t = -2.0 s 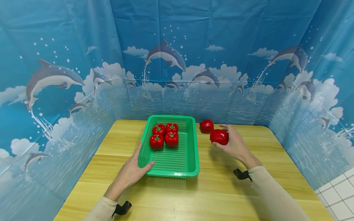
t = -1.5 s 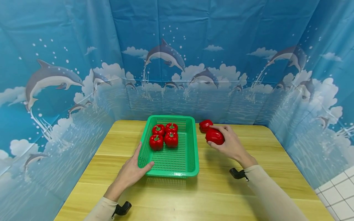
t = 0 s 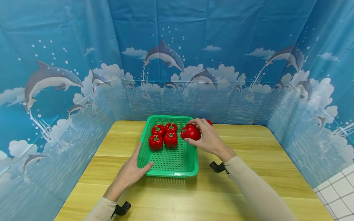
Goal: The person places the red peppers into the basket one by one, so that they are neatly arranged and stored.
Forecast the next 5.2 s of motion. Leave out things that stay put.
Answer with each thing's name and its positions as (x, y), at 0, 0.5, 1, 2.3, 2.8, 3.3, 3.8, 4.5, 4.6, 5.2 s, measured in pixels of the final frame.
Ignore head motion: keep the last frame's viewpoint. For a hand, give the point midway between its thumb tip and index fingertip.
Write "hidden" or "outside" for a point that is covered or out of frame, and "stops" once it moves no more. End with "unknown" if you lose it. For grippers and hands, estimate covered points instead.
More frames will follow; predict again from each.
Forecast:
red bell pepper: (191, 133) (181, 134) (172, 136) (161, 145) (159, 147) (158, 149) (157, 150) (155, 152) stops
right hand: (192, 132) (183, 132) (175, 135) (165, 145) (163, 147) (163, 148) (162, 149) stops

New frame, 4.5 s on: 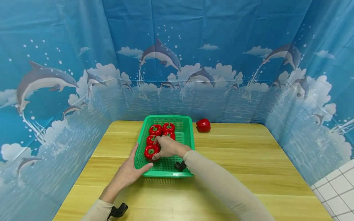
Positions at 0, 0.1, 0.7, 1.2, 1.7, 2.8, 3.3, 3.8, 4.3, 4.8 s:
right hand: (159, 151) (159, 152) (159, 152) (160, 149) (162, 145) (180, 132) (188, 128) (193, 126) (197, 125) (200, 124)

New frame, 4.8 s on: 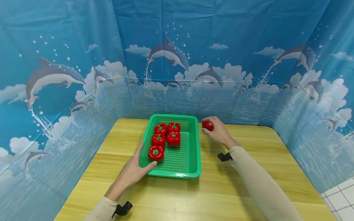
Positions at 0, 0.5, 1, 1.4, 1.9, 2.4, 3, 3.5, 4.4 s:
right hand: (206, 125) (212, 125) (212, 125) (212, 126) (212, 127) stops

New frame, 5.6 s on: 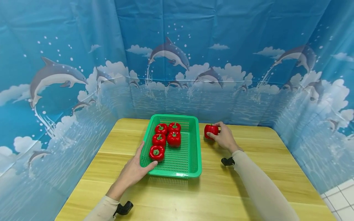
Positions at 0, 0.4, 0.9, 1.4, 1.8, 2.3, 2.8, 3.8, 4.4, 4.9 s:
red bell pepper: (211, 131) (212, 130) (211, 130) (211, 129) (210, 128) (209, 127) (207, 127) (200, 130) (195, 134) (191, 136)
right hand: (216, 129) (217, 129) (216, 126) (215, 125) (213, 126) (213, 125) (210, 126) (203, 129) (197, 132) (193, 136)

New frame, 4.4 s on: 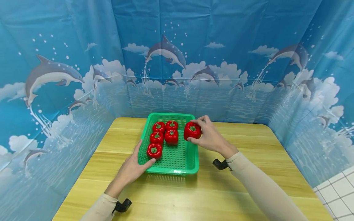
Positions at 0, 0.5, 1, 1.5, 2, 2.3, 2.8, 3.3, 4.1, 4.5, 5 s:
red bell pepper: (192, 131) (189, 134) (185, 135) (180, 137) (176, 138) (174, 139) (173, 141) (171, 143) (170, 146) (171, 147) (170, 150)
right hand: (195, 130) (190, 133) (186, 135) (181, 136) (177, 138) (176, 139) (174, 141) (174, 143) (173, 146) (174, 146) (176, 147)

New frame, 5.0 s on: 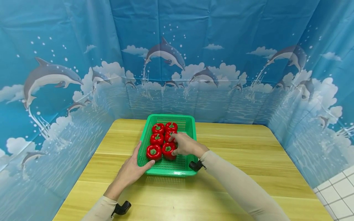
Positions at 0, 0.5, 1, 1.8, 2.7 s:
right hand: (176, 148) (177, 148) (177, 147) (183, 141) (198, 140)

